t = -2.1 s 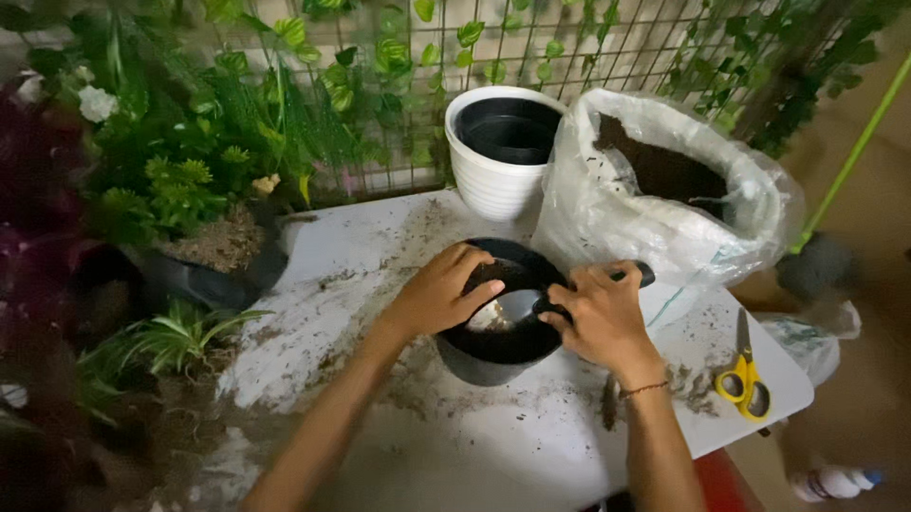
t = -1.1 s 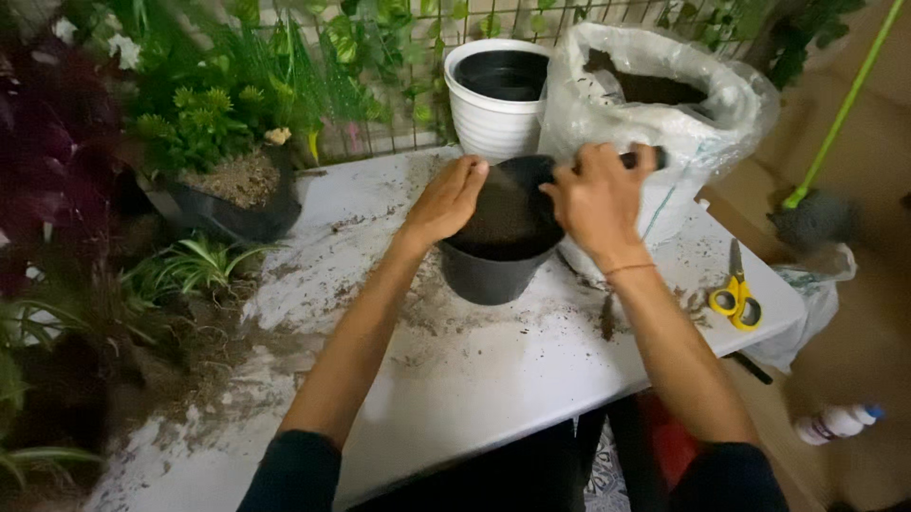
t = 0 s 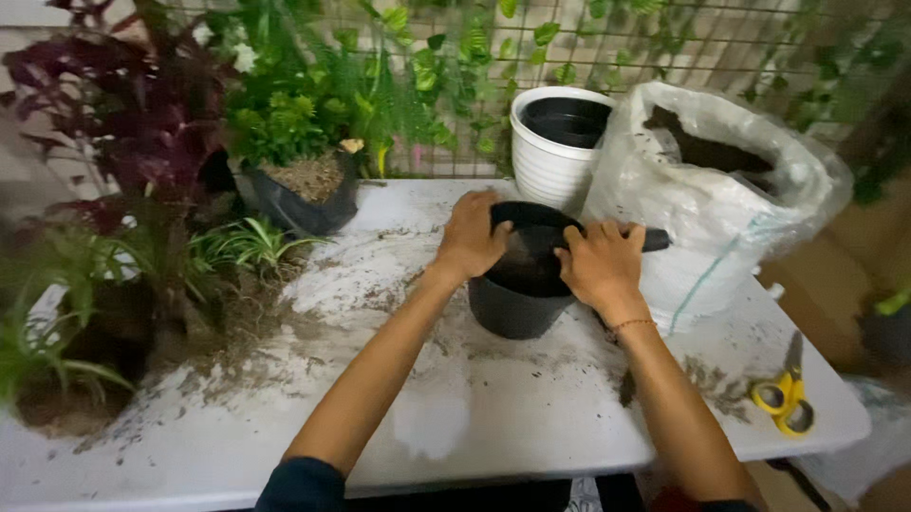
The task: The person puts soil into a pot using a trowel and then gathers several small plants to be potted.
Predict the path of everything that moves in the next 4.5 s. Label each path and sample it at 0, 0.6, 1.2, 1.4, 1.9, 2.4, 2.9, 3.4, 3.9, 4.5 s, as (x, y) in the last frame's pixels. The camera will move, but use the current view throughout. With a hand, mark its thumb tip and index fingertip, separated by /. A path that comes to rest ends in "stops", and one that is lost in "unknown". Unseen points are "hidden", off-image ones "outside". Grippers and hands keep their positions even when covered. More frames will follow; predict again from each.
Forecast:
black plastic pot: (522, 272) (417, 276) (353, 314) (354, 313) (356, 312) (350, 315) (348, 312) (357, 299) (358, 300) (426, 286)
black-handled garden trowel: (572, 250) (478, 229) (392, 251) (392, 236) (391, 253) (403, 276) (400, 275) (420, 277) (406, 274) (469, 251)
left hand: (510, 216)/(497, 194) (343, 231)/(352, 220) (305, 250)/(311, 240) (302, 257)/(303, 242) (315, 260)/(317, 254) (325, 267)/(320, 258) (325, 262)/(327, 262) (287, 265)/(305, 217) (291, 260)/(305, 220) (355, 258)/(383, 226)
right hand: (562, 251)/(572, 241) (465, 238)/(482, 231) (382, 269)/(383, 250) (387, 245)/(386, 234) (393, 265)/(391, 248) (403, 291)/(396, 271) (400, 294)/(399, 283) (413, 295)/(414, 276) (412, 300)/(420, 279) (468, 270)/(480, 257)

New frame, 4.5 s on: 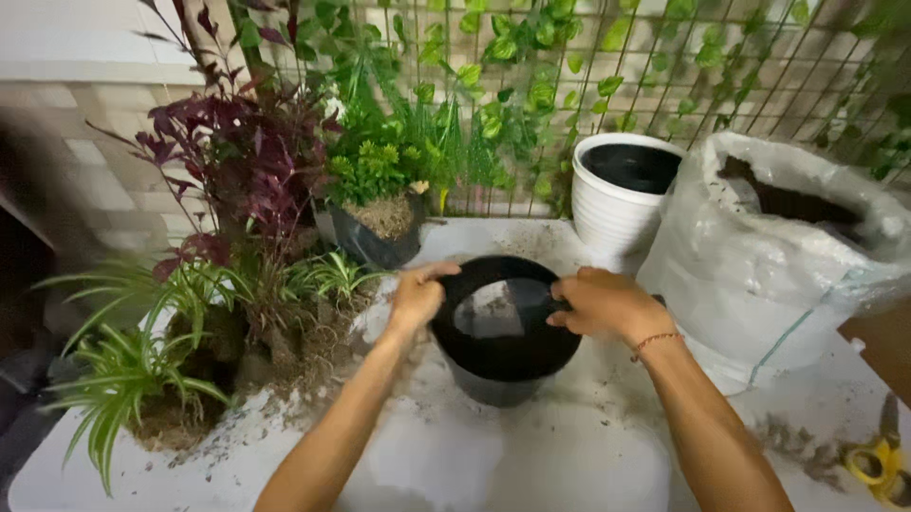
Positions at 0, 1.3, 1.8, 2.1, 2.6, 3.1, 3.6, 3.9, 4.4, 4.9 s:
black-handled garden trowel: (552, 299) (568, 312) (556, 298) (562, 303) (554, 304) (545, 285) (584, 288) (547, 288) (577, 295) (510, 288)
left hand: (434, 298)/(461, 270) (484, 274)/(487, 257) (487, 281)/(491, 266) (489, 280)/(491, 265) (497, 286)/(497, 278) (495, 284)/(492, 267) (478, 270)/(483, 256) (485, 276)/(488, 260) (479, 274)/(491, 265) (482, 282)/(488, 262)
right hand: (553, 318)/(561, 305) (571, 316)/(582, 333) (547, 306)/(557, 299) (618, 270)/(707, 247) (587, 266)/(576, 297) (558, 273)/(567, 287) (626, 265)/(623, 289) (559, 276)/(571, 290) (592, 273)/(602, 300) (510, 269)/(526, 286)

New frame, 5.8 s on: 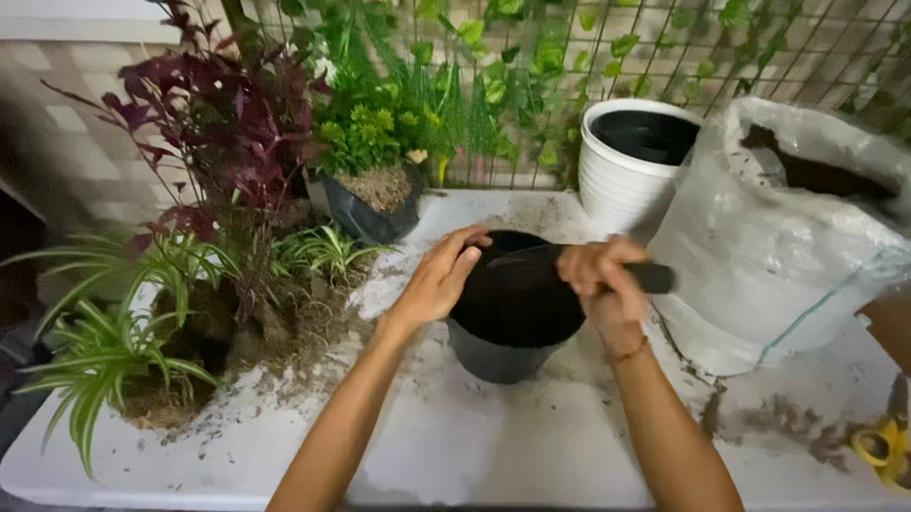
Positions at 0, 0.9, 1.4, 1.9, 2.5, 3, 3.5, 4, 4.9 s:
black-handled garden trowel: (574, 265) (533, 271) (547, 275) (789, 277) outside outside (907, 219) (888, 204) (908, 237)
left hand: (477, 247)/(489, 232) (485, 260)/(498, 249) (496, 279)/(495, 251) (644, 270)/(664, 220) (821, 226)/(812, 188) (792, 221)/(784, 209) (787, 229)/(784, 222) (812, 203)/(804, 214) (554, 276)/(563, 274)
right hand: (602, 260)/(602, 283) (539, 251)/(561, 273) (543, 246)/(561, 280) (817, 260)/(804, 275) outside (906, 197)/outside (897, 207)/(909, 215) (878, 216)/outside (587, 317)/(597, 267)

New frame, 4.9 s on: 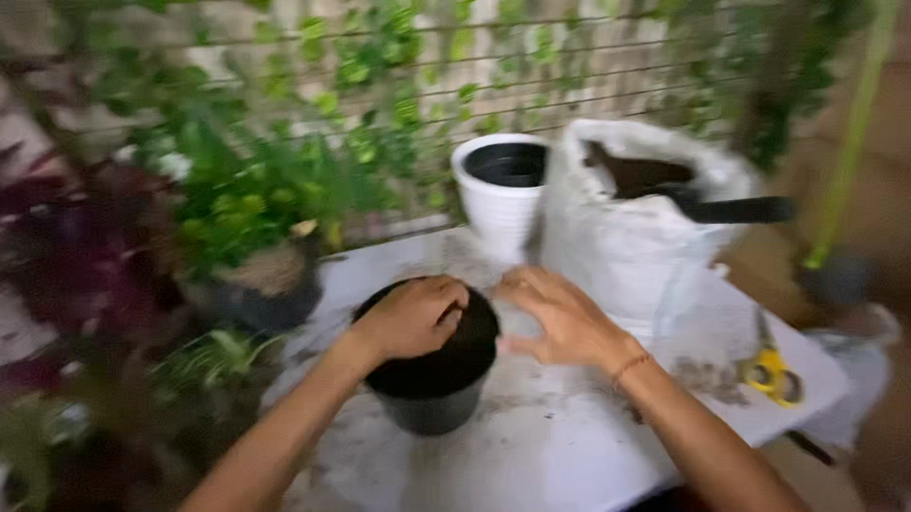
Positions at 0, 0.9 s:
black plastic pot: (427, 358) (413, 312)
left hand: (457, 314)/(465, 310) (396, 351)/(393, 328)
right hand: (496, 344)/(491, 296) (423, 344)/(440, 325)

